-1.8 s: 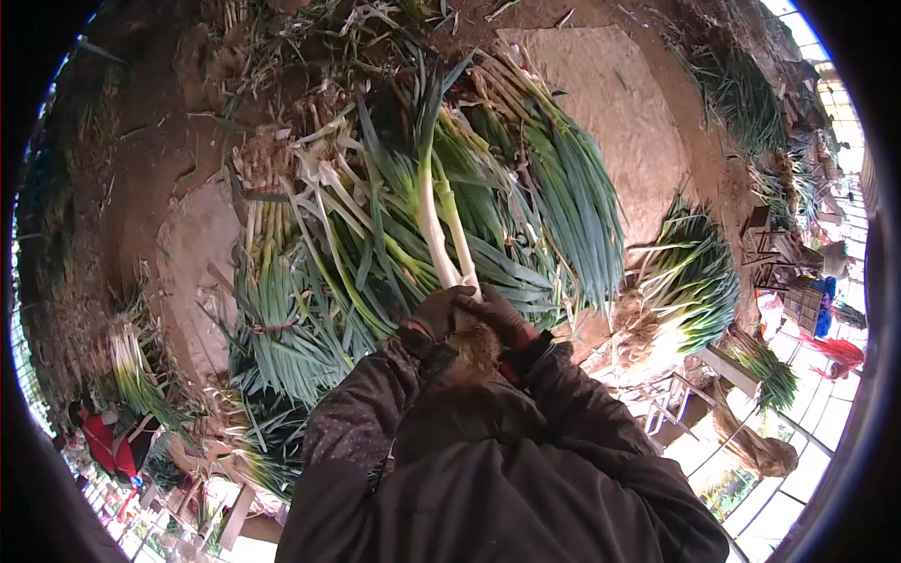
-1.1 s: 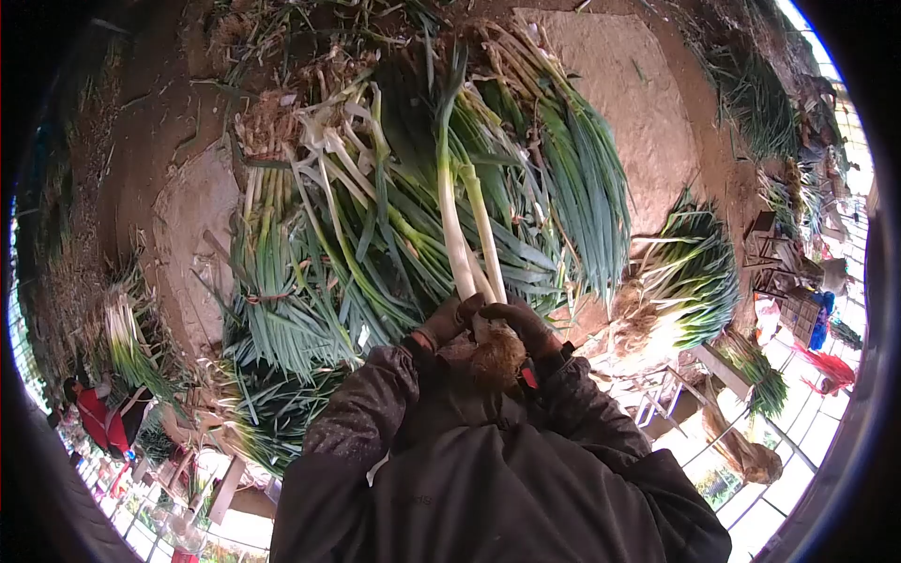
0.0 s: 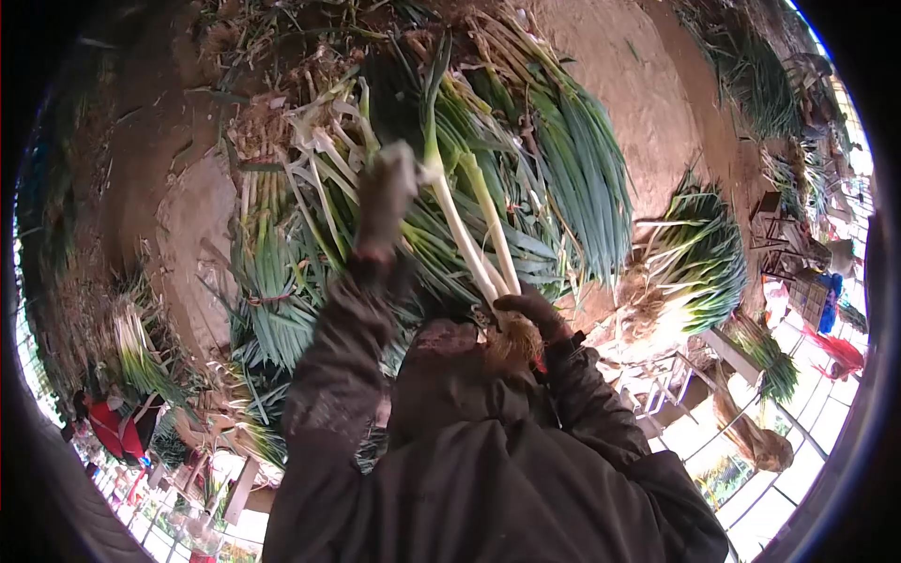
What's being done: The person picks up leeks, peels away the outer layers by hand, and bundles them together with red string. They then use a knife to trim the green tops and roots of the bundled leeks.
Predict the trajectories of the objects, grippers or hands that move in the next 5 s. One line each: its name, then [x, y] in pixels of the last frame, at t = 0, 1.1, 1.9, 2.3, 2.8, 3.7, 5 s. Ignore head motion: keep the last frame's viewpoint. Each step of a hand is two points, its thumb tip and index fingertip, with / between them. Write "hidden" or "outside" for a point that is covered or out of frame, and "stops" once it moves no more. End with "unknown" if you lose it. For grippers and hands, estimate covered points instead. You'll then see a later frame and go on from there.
small bunch of peeled leeks: [467, 225] [486, 196] [723, 222] [733, 282] hidden hidden hidden
single outer leek leaf: [408, 162] [269, 20] hidden hidden hidden hidden hidden
left hand: [410, 171]/[410, 167] [360, 111]/[351, 85] [761, 192]/[754, 192] [699, 295]/[689, 282] [465, 288]/[456, 283] [349, 240]/[338, 235] [341, 222]/[333, 225]
right hand: [498, 303]/[491, 293] [532, 302]/[522, 295] [694, 318]/[707, 301] [696, 324]/[702, 332] [610, 291]/[609, 293] [387, 227]/[393, 211] [404, 177]/[409, 172]

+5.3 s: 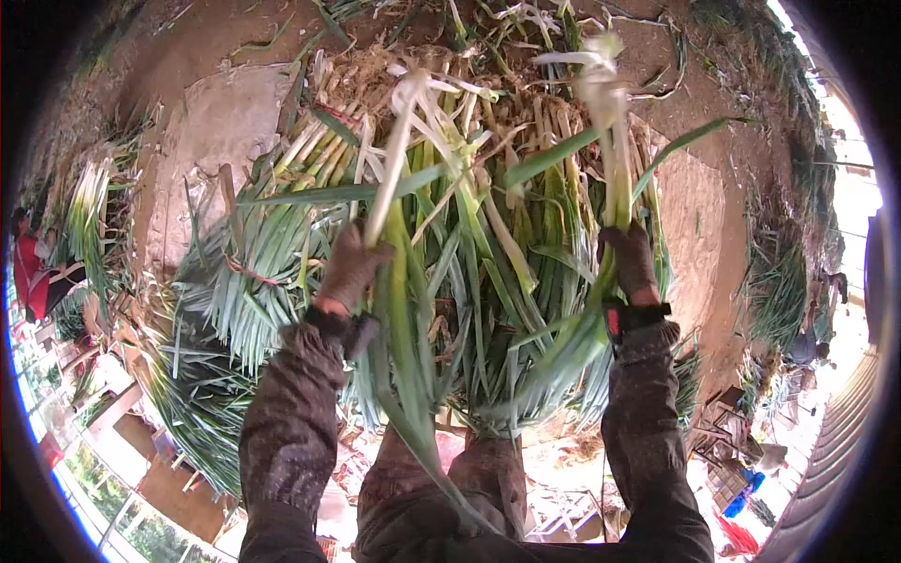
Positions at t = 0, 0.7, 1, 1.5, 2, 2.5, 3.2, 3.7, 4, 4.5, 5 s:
bunch of leeks with roots: [617, 211] [500, 277] [516, 284] [553, 293] [566, 295] [675, 258] [552, 293] [637, 381] [718, 419] [651, 476] [629, 508]
left hand: [394, 247]/[377, 234] [500, 332]/[491, 314] [521, 375]/[518, 356] [485, 174]/[487, 145] [344, 268]/[337, 257] [364, 262]/[358, 254] [545, 346]/[541, 329] [643, 441]/[636, 413] [692, 515]/[707, 452] [666, 442]/[670, 404] [601, 115]/[534, 73]
right hand: [602, 229]/[604, 223] [499, 316]/[499, 295] [513, 328]/[514, 305] [551, 356]/[564, 329] [560, 343]/[561, 330] [659, 311]/[662, 295] [549, 330]/[560, 313] [625, 431]/[634, 389] [691, 462]/[705, 422] [627, 521]/[657, 500] [603, 555]/[627, 537]

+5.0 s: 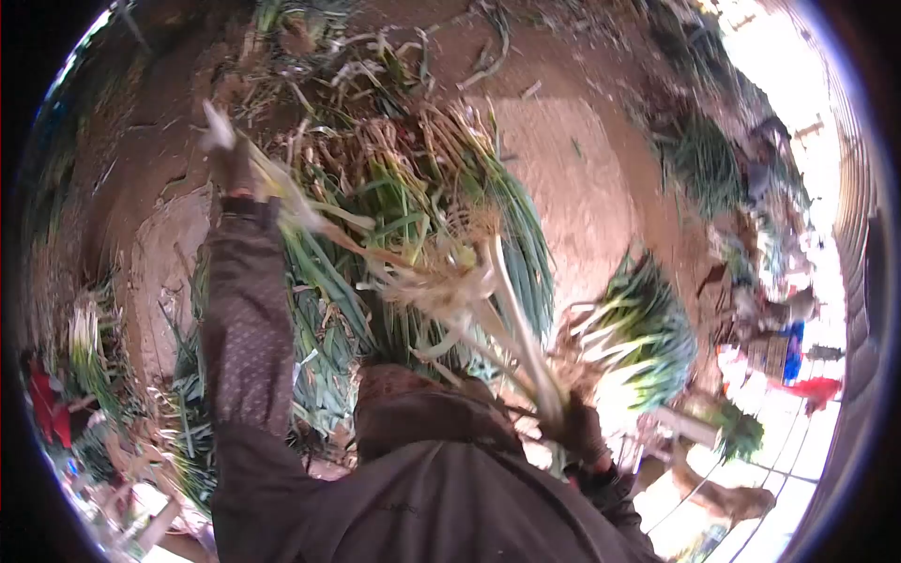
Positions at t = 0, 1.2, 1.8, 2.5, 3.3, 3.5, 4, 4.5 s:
bunch of leeks with roots: [528, 359] [505, 347] [573, 342] [511, 337] [530, 336] [533, 339] [589, 344] [568, 346]
handful of leek peelings: [275, 183] [422, 271] [422, 226] [399, 214] [408, 226] [384, 191] [350, 108] [370, 113]
left hand: [243, 127]/[233, 130] [432, 220]/[428, 210] [434, 213]/[440, 191] [420, 213]/[398, 176] [433, 240]/[426, 221] [391, 188]/[394, 173] [359, 131]/[359, 118] [384, 55]/[395, 24]
right hand: [538, 425]/[560, 397] [520, 412]/[542, 378] [566, 407]/[586, 378] [523, 416]/[544, 384] [545, 419]/[556, 381] [540, 419]/[552, 383] [580, 386]/[587, 372] [553, 388]/[563, 375]

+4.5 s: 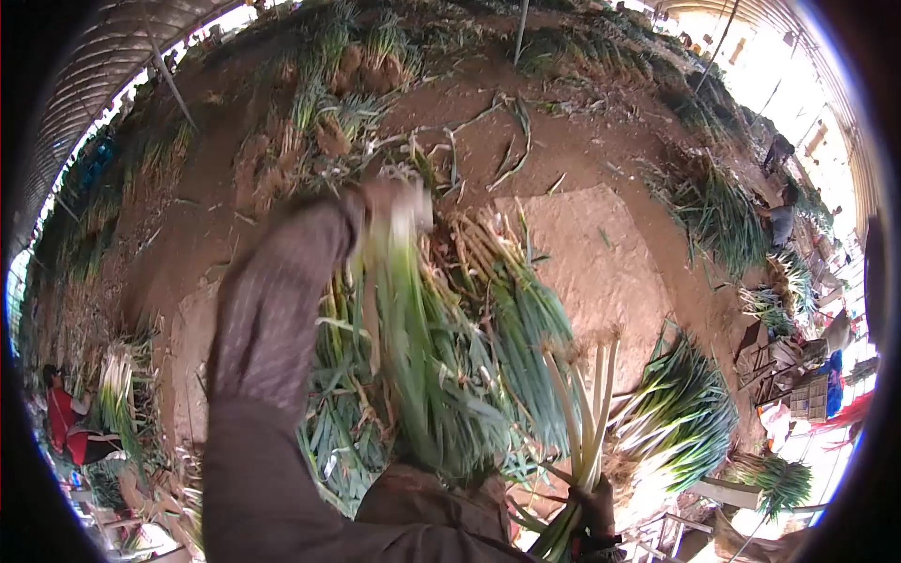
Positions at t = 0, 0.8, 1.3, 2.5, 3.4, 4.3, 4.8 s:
bunch of leeks with roots: [587, 450] [459, 400] [465, 432] [379, 359] [373, 328] [376, 319] [378, 359]
left hand: [408, 190]/[416, 156] [403, 361]/[405, 359] [256, 275]/[255, 264] [376, 404]/[383, 408] [353, 366]/[364, 365] [360, 385]/[366, 380] [366, 421]/[372, 419]
right hand: [571, 490]/[583, 477] [441, 455]/[457, 427] [451, 484]/[476, 451] [356, 402]/[363, 402] [376, 362]/[378, 361] [389, 360]/[390, 362] [368, 397]/[375, 399]

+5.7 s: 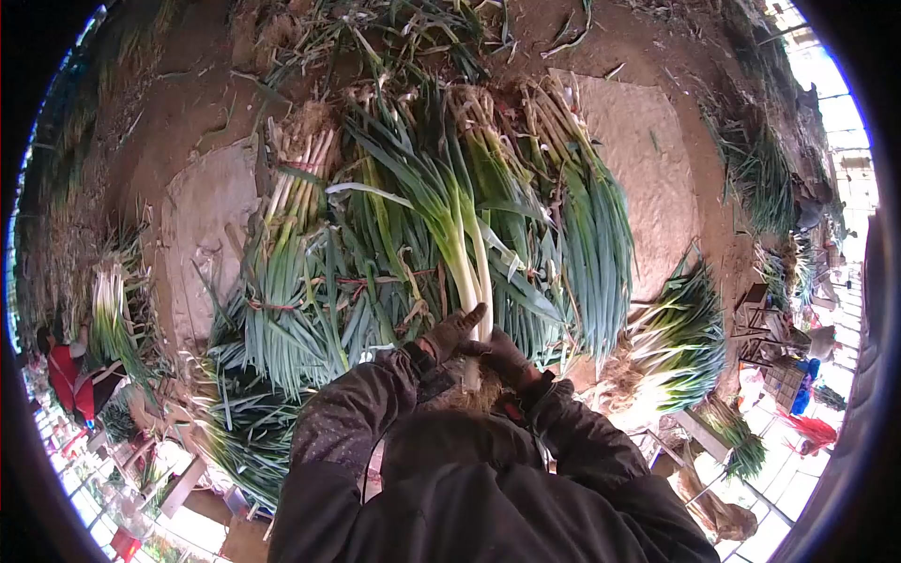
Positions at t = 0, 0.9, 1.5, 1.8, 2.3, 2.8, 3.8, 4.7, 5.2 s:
bunch of leeks with roots: [462, 246] [565, 329] [721, 367] [698, 364] hidden hidden hidden hidden hidden
loose leek leaf with white sheath: [510, 267] [510, 267] [510, 267] [510, 267] [510, 267] [510, 267] [474, 287] [399, 114] hidden
left hand: [487, 311]/[479, 325] [506, 270]/[517, 264] [759, 370]/[745, 356] [596, 376]/[584, 368] [495, 386]/[492, 381] [439, 399]/[423, 392] [535, 361]/[533, 357] [325, 234]/[309, 223] [341, 395]/[320, 393]
right hand: [462, 343]/[463, 329] [618, 431]/[635, 390] [690, 412]/[707, 419] [635, 419]/[638, 423] [597, 375]/[598, 368] [555, 286]/[562, 271] [566, 311]/[569, 306] [507, 315]/[518, 295] [359, 304]/[357, 278]

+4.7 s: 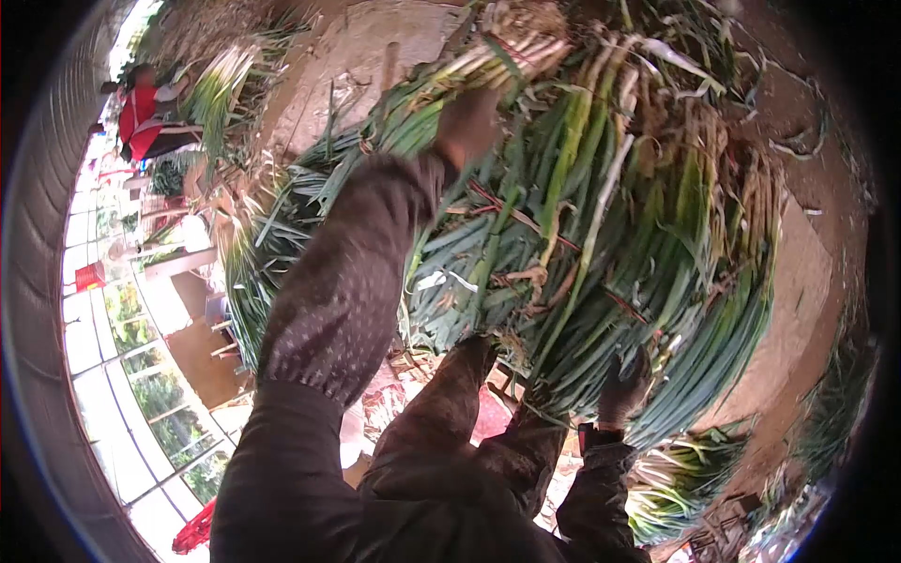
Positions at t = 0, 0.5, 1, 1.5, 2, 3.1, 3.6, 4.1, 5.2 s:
long knife: [390, 68] [390, 68] [407, 71] [460, 158] hidden [582, 352] [628, 399] [635, 387] [728, 207]
left hand: [508, 118]/[498, 94] [383, 296]/[364, 279] [396, 91]/[394, 97] [471, 205]/[477, 195] [507, 278]/[517, 252] [466, 334]/[470, 319] [629, 313]/[637, 304] [620, 321]/[618, 316] [679, 114]/[676, 114]
right hand: [616, 358]/[641, 347] [477, 223]/[496, 196] [499, 299]/[509, 292] [574, 207]/[553, 194] [524, 380]/[530, 375] [541, 453]/[547, 449] [585, 451]/[580, 460] [595, 447]/[599, 444] [708, 257]/[702, 260]

